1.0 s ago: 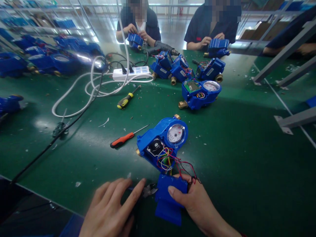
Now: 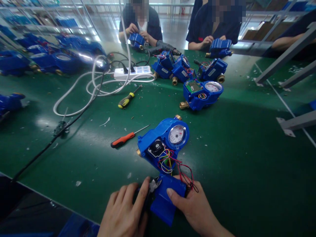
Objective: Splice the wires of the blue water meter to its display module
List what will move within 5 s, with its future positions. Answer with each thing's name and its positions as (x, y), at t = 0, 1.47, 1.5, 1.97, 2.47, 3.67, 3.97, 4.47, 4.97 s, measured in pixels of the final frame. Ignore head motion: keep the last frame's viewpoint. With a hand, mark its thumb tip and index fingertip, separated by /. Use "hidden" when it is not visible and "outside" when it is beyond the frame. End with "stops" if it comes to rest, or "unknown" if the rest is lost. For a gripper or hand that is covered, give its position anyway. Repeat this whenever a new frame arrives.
blue-handled cutting pliers: (150, 191) (150, 191) (150, 191) (150, 190) (148, 191) (143, 193) (142, 194) (145, 196) (147, 196)

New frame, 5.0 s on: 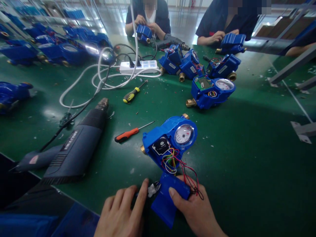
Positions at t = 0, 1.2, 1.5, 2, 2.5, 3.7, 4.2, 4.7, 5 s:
blue-handled cutting pliers: (149, 193) (150, 194) (151, 196) (149, 192) (151, 188) (155, 189) (159, 184) (159, 179) (159, 179)
blue display module: (169, 198) (171, 200) (172, 201) (177, 201) (174, 200) (182, 202) (183, 202) (180, 199) (179, 198)
left hand: (132, 205)/(147, 182) (136, 204)/(147, 184) (137, 205)/(148, 187) (132, 195)/(149, 181) (135, 202)/(151, 180) (144, 194)/(156, 177) (150, 188)/(161, 172) (146, 180)/(160, 171) (147, 180)/(158, 171)
right hand: (173, 187)/(172, 187) (174, 188)/(174, 189) (174, 189)/(173, 190) (175, 189)/(175, 184) (174, 189)/(176, 185) (181, 195)/(179, 190) (179, 193)/(179, 190) (176, 189)/(177, 188) (176, 189)/(178, 188)

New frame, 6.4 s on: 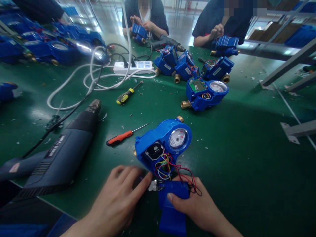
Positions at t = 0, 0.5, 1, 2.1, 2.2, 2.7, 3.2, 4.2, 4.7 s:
blue-handled cutting pliers: (150, 186) (152, 186) (151, 185) (147, 187) (148, 186) (145, 190) (144, 190) (138, 185) (149, 196)
left hand: (135, 189)/(152, 176) (135, 187)/(150, 176) (137, 189)/(150, 176) (133, 191)/(150, 182) (134, 191)/(150, 182) (140, 193)/(152, 188) (140, 194)/(155, 184) (125, 198)/(139, 177) (135, 204)/(150, 185)
right hand: (171, 197)/(175, 198) (169, 195)/(171, 194) (170, 194)/(171, 192) (167, 198)/(170, 197) (167, 198)/(170, 197) (167, 200)/(170, 198) (167, 202)/(170, 199) (170, 201)/(175, 195) (170, 202)/(173, 194)

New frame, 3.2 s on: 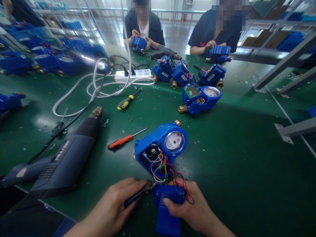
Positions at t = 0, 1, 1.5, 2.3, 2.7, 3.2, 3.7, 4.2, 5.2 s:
blue-handled cutting pliers: (143, 191) (138, 187) (148, 196) (156, 194) (157, 192) stops
left hand: (140, 195)/(154, 186) (125, 200)/(139, 179) (135, 204)/(149, 186) (143, 197)/(157, 181) (143, 196)/(158, 181) (141, 195)/(156, 181) (138, 194)/(156, 181) (138, 190)/(157, 179) (137, 193)/(156, 180)
right hand: (166, 203)/(168, 200) (168, 201)/(173, 196) (168, 202)/(171, 194) (169, 214)/(166, 203) (171, 213)/(167, 203) (171, 214)/(166, 201) (172, 215)/(168, 204) (171, 215)/(168, 204) (173, 214)/(169, 206)

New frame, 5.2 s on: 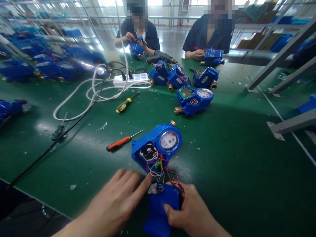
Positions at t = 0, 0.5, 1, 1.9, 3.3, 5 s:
blue-handled cutting pliers: (151, 189) (150, 191) (121, 184) (137, 201) (143, 199) (122, 173)
blue display module: (162, 209) (163, 209) (162, 203) (160, 209) (154, 207) hidden
dark blue-gray heat gun: (69, 157) (69, 157) (69, 157) (69, 157) (69, 157) (71, 151)
left hand: (133, 190)/(152, 177) (132, 192)/(151, 176) (111, 198)/(122, 179) (119, 217)/(130, 193) (120, 217)/(135, 190) (64, 160)/(64, 148)
right hand: (168, 209)/(164, 202) (165, 209)/(162, 199) (165, 201)/(161, 192) (157, 200)/(162, 193) (153, 200)/(159, 198) unknown

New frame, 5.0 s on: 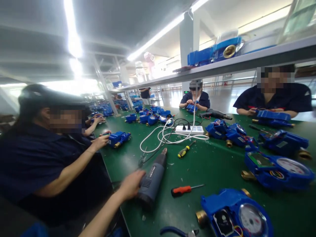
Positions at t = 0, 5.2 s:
left hand: (145, 186)/(146, 175) (140, 178)/(145, 169)

